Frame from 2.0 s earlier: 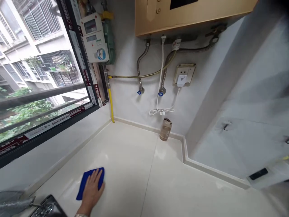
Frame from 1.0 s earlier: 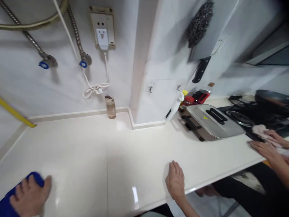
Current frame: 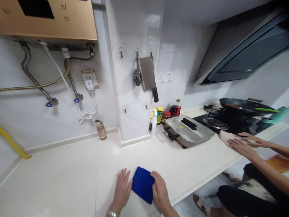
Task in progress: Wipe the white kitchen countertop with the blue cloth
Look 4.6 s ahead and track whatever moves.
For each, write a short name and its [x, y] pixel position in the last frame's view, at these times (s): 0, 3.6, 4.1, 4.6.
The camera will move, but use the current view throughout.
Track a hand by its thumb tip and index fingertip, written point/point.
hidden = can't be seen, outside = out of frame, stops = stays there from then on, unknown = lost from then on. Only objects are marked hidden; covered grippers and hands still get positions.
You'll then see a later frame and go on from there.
blue cloth: [143, 184] [183, 158] [187, 175] [144, 178]
right hand: [155, 184]/[151, 174] [177, 157]/[178, 152] [179, 173]/[182, 166] [137, 184]/[136, 171]

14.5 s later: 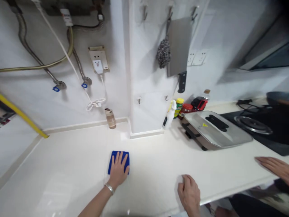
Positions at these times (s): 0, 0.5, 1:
blue cloth: [119, 163] [167, 188] [117, 206]
left hand: [127, 166]/[127, 155] [177, 212]/[182, 192] outside/[128, 199]

